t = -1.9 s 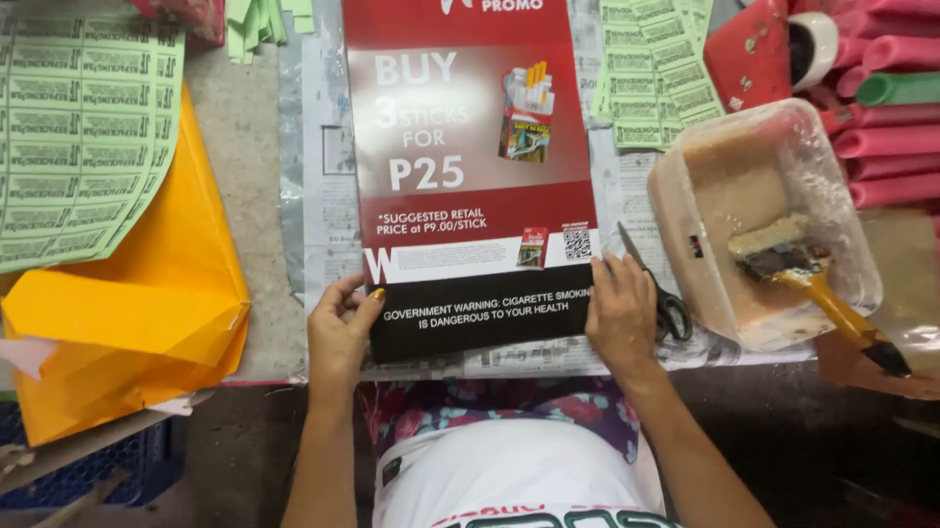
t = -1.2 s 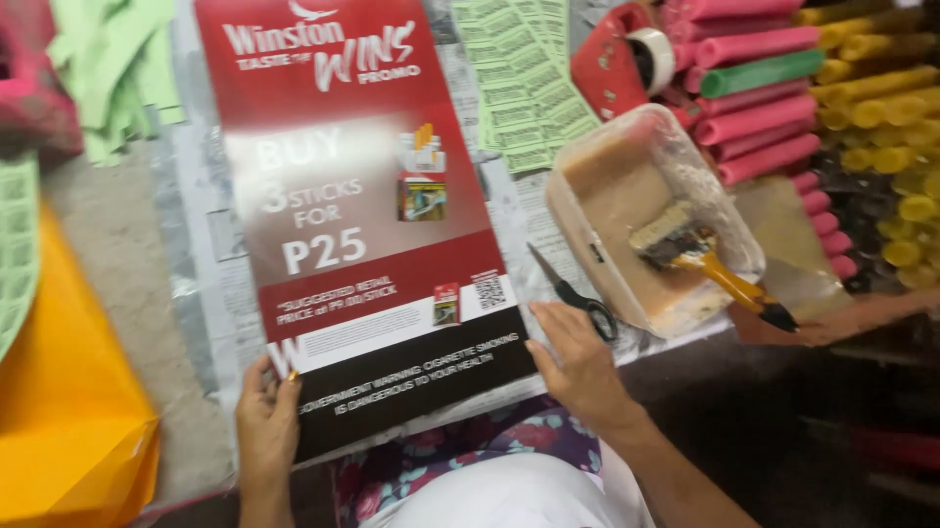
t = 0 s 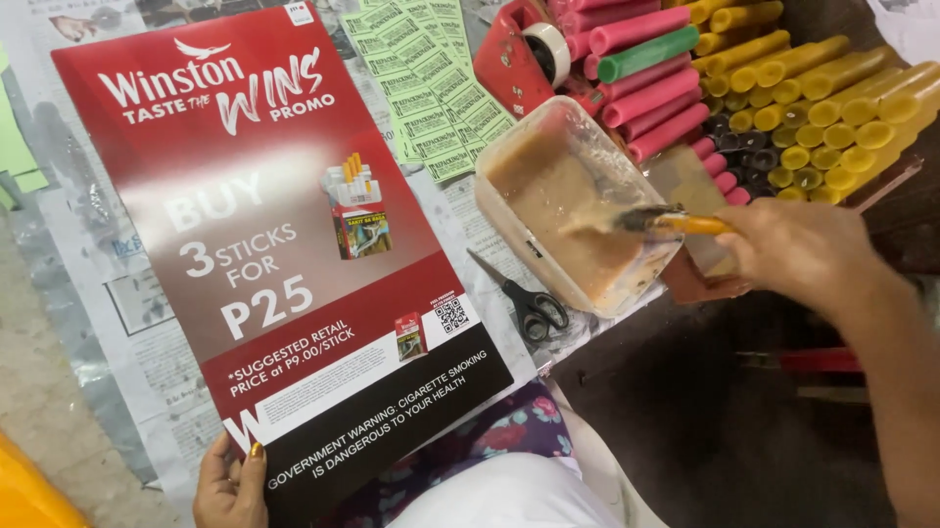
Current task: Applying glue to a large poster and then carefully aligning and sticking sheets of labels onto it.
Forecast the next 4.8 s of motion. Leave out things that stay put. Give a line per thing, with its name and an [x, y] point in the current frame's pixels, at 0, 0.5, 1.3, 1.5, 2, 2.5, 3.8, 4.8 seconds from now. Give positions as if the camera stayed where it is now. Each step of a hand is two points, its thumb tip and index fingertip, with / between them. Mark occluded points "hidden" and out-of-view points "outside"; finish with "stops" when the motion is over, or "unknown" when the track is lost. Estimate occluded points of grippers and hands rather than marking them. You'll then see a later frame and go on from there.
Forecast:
paintbrush with yellow handle: [673, 221] [662, 208] [254, 80] [247, 158] [220, 127] [155, 85] [249, 56] [347, 127]
left hand: [257, 450]/[231, 426] [255, 446]/[235, 422] [267, 444]/[265, 429] [272, 441]/[271, 429] [271, 436]/[268, 419] [275, 437]/[270, 423] [274, 439]/[266, 424] [269, 437]/[261, 423]
right hand: [727, 239]/[714, 221] [705, 217]/[704, 204] [302, 95]/[289, 85] [269, 155]/[294, 169] [227, 119]/[268, 154] [192, 100]/[206, 110] [271, 68]/[284, 80] [368, 129]/[371, 130]

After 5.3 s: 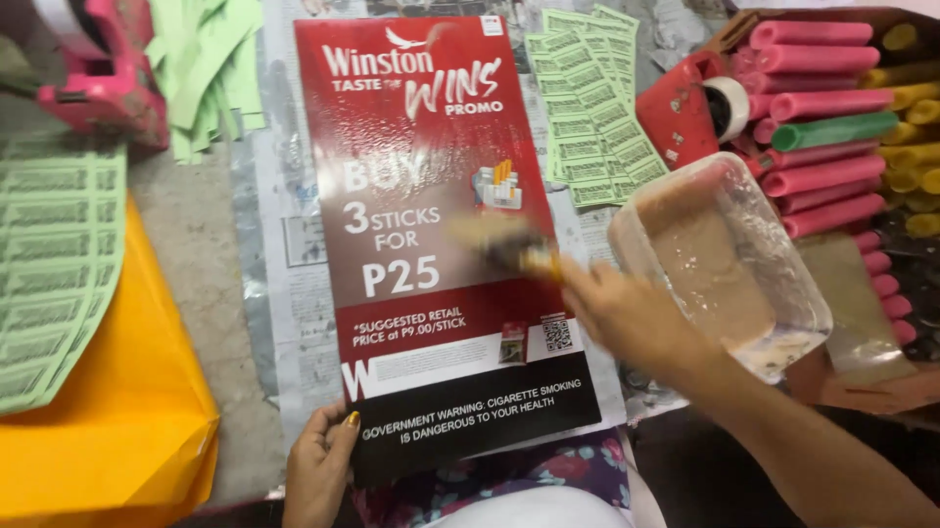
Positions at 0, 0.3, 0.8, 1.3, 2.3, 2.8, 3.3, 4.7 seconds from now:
paintbrush with yellow handle: [536, 260] [463, 231] [434, 344] [442, 384] [504, 399] [470, 404] [409, 316] [545, 360]
red Winston promo poster: [433, 227] [446, 215] [441, 219] [431, 211] [430, 211] [425, 208] stops
left hand: [354, 420]/[359, 408] [360, 439]/[366, 432] [343, 445]/[347, 438] [347, 437]/[349, 431] [335, 451]/[337, 436] [342, 469]/[344, 463] [340, 472]/[346, 459] [339, 471]/[339, 466]
right hand: [567, 299]/[562, 263] [506, 259]/[485, 220] [505, 361]/[460, 339] [517, 403]/[463, 369] [588, 416]/[523, 381] [504, 412]/[490, 394] [443, 330]/[452, 318] [585, 367]/[578, 356]

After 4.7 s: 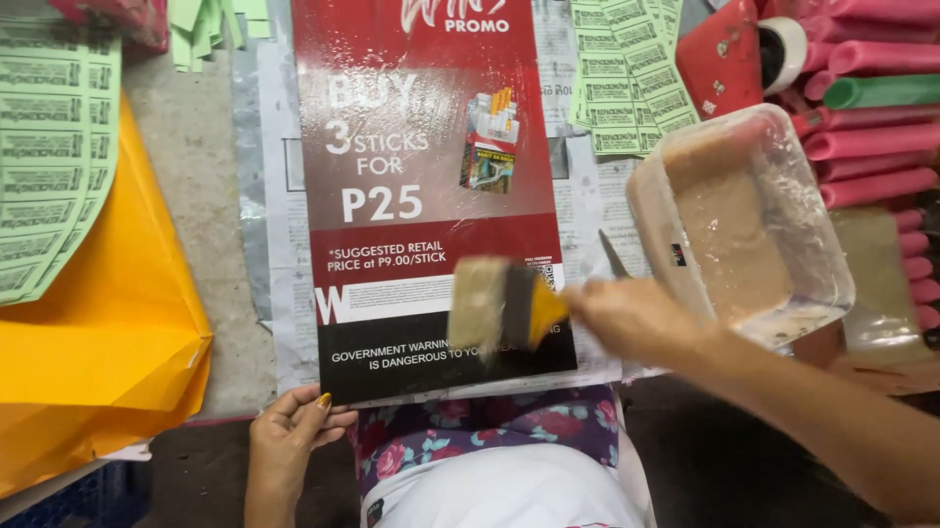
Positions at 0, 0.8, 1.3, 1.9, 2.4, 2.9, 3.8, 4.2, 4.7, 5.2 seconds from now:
paintbrush with yellow handle: [540, 305] [616, 314] [640, 311] [810, 282] [775, 279] [735, 277] stops
green label sheet: [41, 158] [41, 158] [41, 158] [41, 158] [41, 158] [41, 158] [41, 158] [41, 158] [41, 158] outside
left hand: [326, 398]/[327, 393] [319, 399]/[322, 391] [320, 402]/[324, 394] [237, 372]/[230, 375] [37, 246]/[5, 233] [19, 305]/[13, 298] [38, 307]/[30, 294] [13, 309]/[24, 280] [14, 307]/[22, 284] [23, 295]/[33, 290]
right hand: [581, 318]/[576, 307] [660, 293]/[655, 307] [699, 291]/[701, 313] [830, 318]/[836, 303] [796, 304]/[802, 274] [724, 328]/[719, 285] [685, 337]/[682, 291] [681, 337]/[679, 291] [678, 338]/[675, 294] [668, 337]/[665, 304]

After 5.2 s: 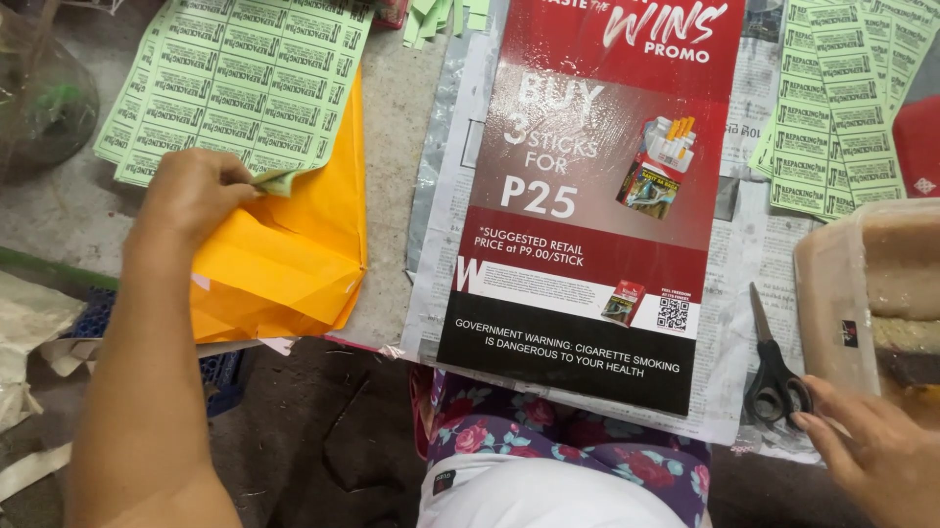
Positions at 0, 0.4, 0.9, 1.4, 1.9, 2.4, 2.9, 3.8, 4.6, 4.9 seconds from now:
green label sheet: [244, 88] [242, 92] [244, 95] [248, 96] [246, 92] [285, 130] [236, 196] [317, 124] [531, 132] [515, 102]
green label sheet: hidden hidden hidden hidden hidden hidden [370, 284] [244, 194] [260, 164] [260, 164]
left hand: [255, 195]/[261, 194] [271, 176]/[257, 185] [299, 190]/[267, 194] [300, 178]/[278, 185] [314, 177]/[312, 166] [218, 216]/[208, 227] [83, 267]/[10, 260] [256, 274]/[258, 279] [441, 194]/[442, 188] [444, 197]/[442, 179]
right hand: [802, 417]/[808, 381] [784, 425]/[791, 374] [776, 432]/[777, 381] [768, 434]/[768, 382] [771, 439]/[772, 389] [766, 436]/[766, 386] [577, 383]/[568, 342] [421, 209]/[405, 209] [625, 288]/[605, 277] [717, 215]/[763, 150]

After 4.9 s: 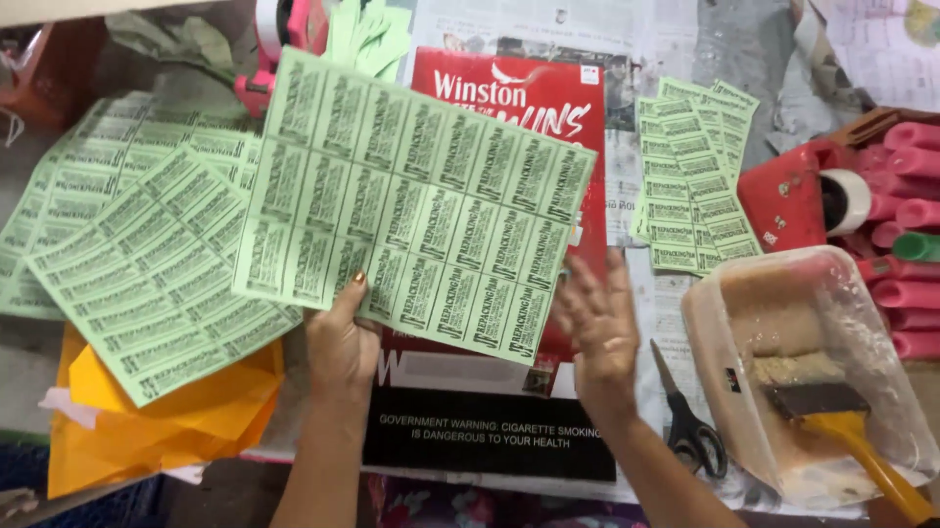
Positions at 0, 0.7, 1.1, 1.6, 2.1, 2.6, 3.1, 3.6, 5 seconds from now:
green label sheet: [416, 205] [503, 104] [513, 53] [506, 96] [503, 101] [502, 107] [504, 110] stops
left hand: [358, 299]/[355, 280] [434, 121]/[422, 114] [430, 67]/[412, 51] [428, 104]/[405, 77] [492, 101]/[475, 56] [497, 111]/[478, 68] [494, 116]/[477, 73] [495, 119]/[476, 76] [456, 155]/[445, 98]
right hand: [575, 315]/[613, 248] [597, 145]/[596, 119] [601, 91]/[606, 70] [580, 120]/[587, 100] [519, 87]/[536, 50] [512, 94]/[532, 61] [514, 99]/[540, 65] [513, 102]/[540, 67] [474, 137]/[490, 106]

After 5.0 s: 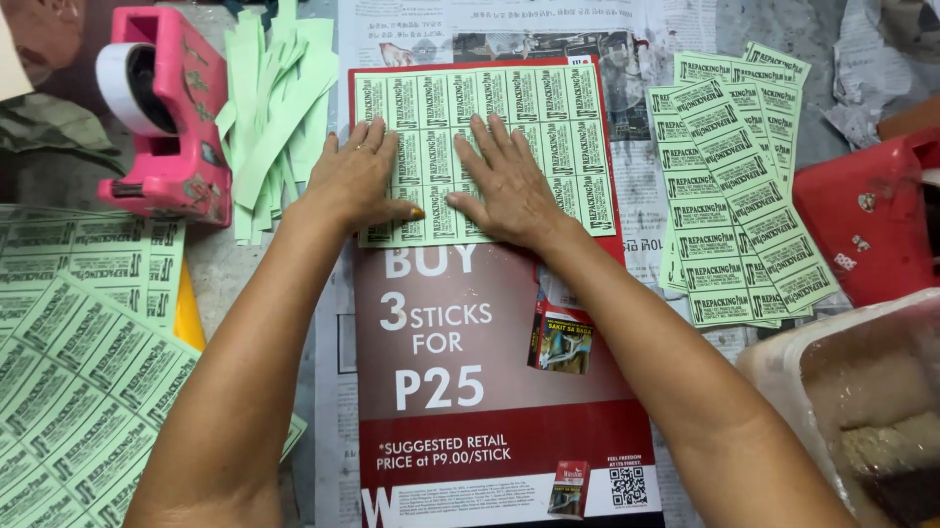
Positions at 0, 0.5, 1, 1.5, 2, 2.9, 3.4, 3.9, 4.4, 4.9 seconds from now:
green label sheet: [88, 411] [88, 411] [88, 411] [88, 411] [110, 384] [111, 358] [118, 372] [118, 375] [111, 375] [84, 378]
left hand: [421, 213]/[396, 136] [381, 249]/[385, 162] [308, 285]/[322, 252] [218, 521]/[198, 520] outside/[172, 526] outside/[139, 525] [173, 482]/[190, 452] [202, 486]/[185, 460] [192, 503]/[166, 472] [82, 493]/[78, 498]
right hand: [439, 194]/[455, 141] [559, 230]/[550, 147] [610, 216]/[594, 169] outside/[520, 511] outside [314, 451]/[320, 412] [246, 392]/[224, 383] [234, 404]/[228, 401] [215, 443]/[207, 402] [220, 444]/[230, 392]

